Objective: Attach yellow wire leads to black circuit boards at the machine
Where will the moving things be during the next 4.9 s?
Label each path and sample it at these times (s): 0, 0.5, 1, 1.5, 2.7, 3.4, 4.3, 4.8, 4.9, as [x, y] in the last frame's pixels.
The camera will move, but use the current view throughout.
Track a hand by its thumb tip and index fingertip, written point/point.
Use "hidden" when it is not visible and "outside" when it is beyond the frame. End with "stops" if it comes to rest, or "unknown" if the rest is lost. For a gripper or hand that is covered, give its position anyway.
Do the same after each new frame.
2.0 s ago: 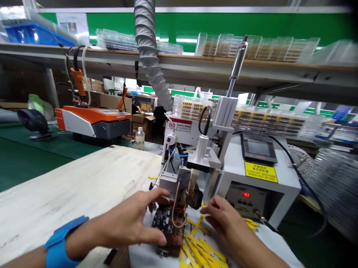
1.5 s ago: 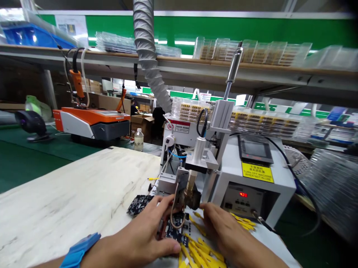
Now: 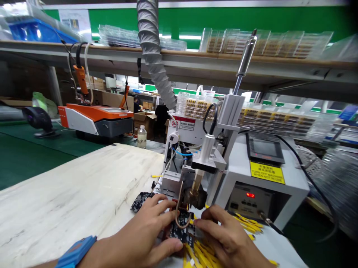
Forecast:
black circuit board: [182, 229] [182, 229] [183, 229] [183, 229] [183, 221] stops
yellow wire lead: [196, 222] [196, 221] [196, 221] [196, 221] [199, 216] [197, 215] [202, 217] [200, 216] [199, 216]
yellow wire lead: hidden hidden hidden hidden [203, 225] [195, 221] stops
left hand: [178, 244]/[185, 225] [177, 243]/[185, 223] [176, 245]/[184, 222] [176, 244]/[185, 220] [175, 227]/[184, 212] [173, 225]/[187, 222] [179, 230]/[189, 225] stops
right hand: [209, 229]/[193, 225] [209, 228]/[195, 227] [208, 226]/[195, 226] [208, 228]/[194, 225] [212, 221]/[198, 223] [211, 227]/[194, 225] stops

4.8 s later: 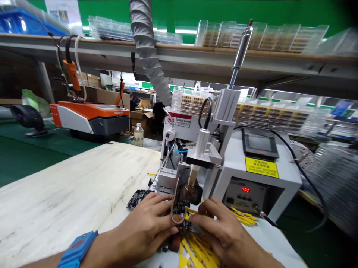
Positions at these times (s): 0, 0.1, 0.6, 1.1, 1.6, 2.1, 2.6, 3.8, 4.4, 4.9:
left hand: [174, 225]/[185, 222] [174, 225]/[186, 221] [176, 223]/[187, 226] [174, 225]/[189, 225] [176, 226]/[186, 220] [175, 228]/[180, 208] [175, 229]/[178, 212] [174, 226]/[186, 224] [172, 225]/[187, 222] [170, 225]/[183, 216]

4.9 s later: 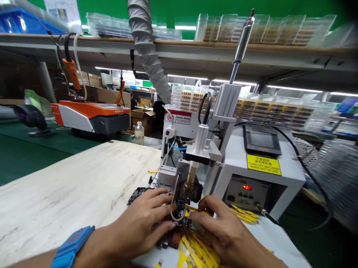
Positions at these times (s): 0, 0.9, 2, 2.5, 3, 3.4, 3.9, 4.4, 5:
black circuit board: hidden [143, 198] [144, 195] [145, 193] [150, 202] [171, 216] [178, 216] stops
yellow wire lead: hidden hidden hidden hidden hidden [226, 214] [191, 214] stops
left hand: [170, 222]/[182, 213] [135, 201]/[131, 193] [144, 208]/[149, 187] [146, 205]/[151, 184] [151, 215]/[155, 189] [178, 230]/[182, 211] [174, 225]/[182, 210] [176, 222]/[182, 214] [172, 229]/[182, 218]
right hand: [200, 221]/[189, 217] [206, 221]/[192, 222] [201, 220]/[190, 219] [192, 209]/[191, 214] [199, 242]/[192, 241] [239, 212]/[233, 217] [194, 213]/[187, 215] [202, 221]/[187, 216] [202, 221]/[188, 217]

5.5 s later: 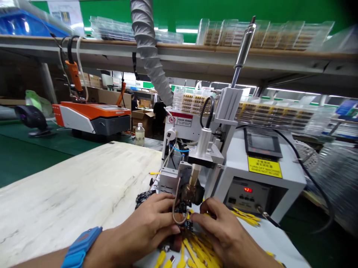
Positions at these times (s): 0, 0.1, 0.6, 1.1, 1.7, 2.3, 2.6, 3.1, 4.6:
black circuit board: [181, 217] [181, 217] [181, 217] [181, 217] [180, 216] [181, 216] [181, 216] [181, 217] [179, 225]
yellow wire lead: [192, 212] [193, 212] [193, 212] [193, 213] [193, 213] [193, 212] [193, 212] [193, 212] [200, 222]
left hand: [178, 226]/[189, 225] [178, 226]/[188, 226] [178, 225]/[189, 225] [176, 225]/[189, 224] [179, 226]/[190, 232] [177, 227]/[182, 206] [178, 230]/[181, 208] [178, 231]/[180, 210] [175, 231]/[179, 210]
right hand: [207, 221]/[190, 219] [208, 221]/[190, 219] [205, 221]/[191, 220] [206, 219]/[193, 222] [206, 219]/[195, 224] [206, 220]/[193, 221] [206, 220]/[193, 220] [204, 222]/[193, 222] [211, 228]/[203, 220]

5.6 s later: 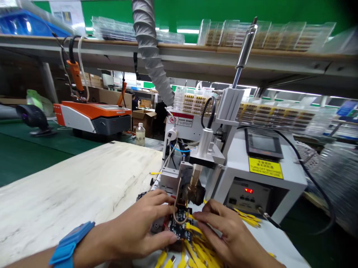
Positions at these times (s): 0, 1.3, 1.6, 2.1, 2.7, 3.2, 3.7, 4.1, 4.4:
black circuit board: [143, 197] [143, 197] [143, 197] [143, 197] [145, 200] [143, 200] [153, 203] [181, 225] [180, 224]
yellow wire lead: hidden hidden hidden hidden hidden hidden [207, 204] [204, 209] [203, 211]
left hand: [174, 237]/[181, 220] [175, 237]/[183, 220] [174, 240]/[182, 222] [145, 207]/[146, 187] [127, 207]/[160, 200] [133, 213]/[153, 196] [151, 212]/[160, 190] [178, 244]/[184, 193] [177, 241]/[182, 200]
right hand: [204, 222]/[191, 219] [207, 221]/[191, 219] [205, 222]/[191, 221] [205, 224]/[193, 222] [207, 222]/[192, 220] [196, 217]/[193, 221] [201, 222]/[199, 232] [209, 208]/[206, 211] [213, 213]/[209, 217]

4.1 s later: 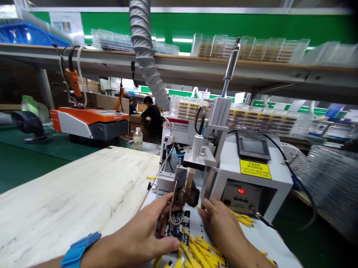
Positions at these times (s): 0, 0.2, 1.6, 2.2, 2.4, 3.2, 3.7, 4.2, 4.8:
yellow wire lead: [200, 211] [199, 213] [187, 219] [188, 219] [187, 219] [188, 219] [187, 219] [187, 218] [195, 213]
left hand: [174, 246]/[180, 196] [173, 243]/[178, 203] [174, 242]/[185, 215] [171, 244]/[185, 212] [172, 243]/[184, 213] [171, 242]/[181, 213] [170, 243]/[180, 213] [170, 242]/[181, 212] [172, 231]/[176, 209]
right hand: [205, 210]/[202, 213] [209, 215]/[205, 219] [201, 225]/[188, 223] [203, 226]/[189, 223] [203, 225]/[189, 224] [203, 225]/[188, 223] [202, 224]/[189, 225] [203, 223]/[189, 224] [212, 220]/[198, 208]

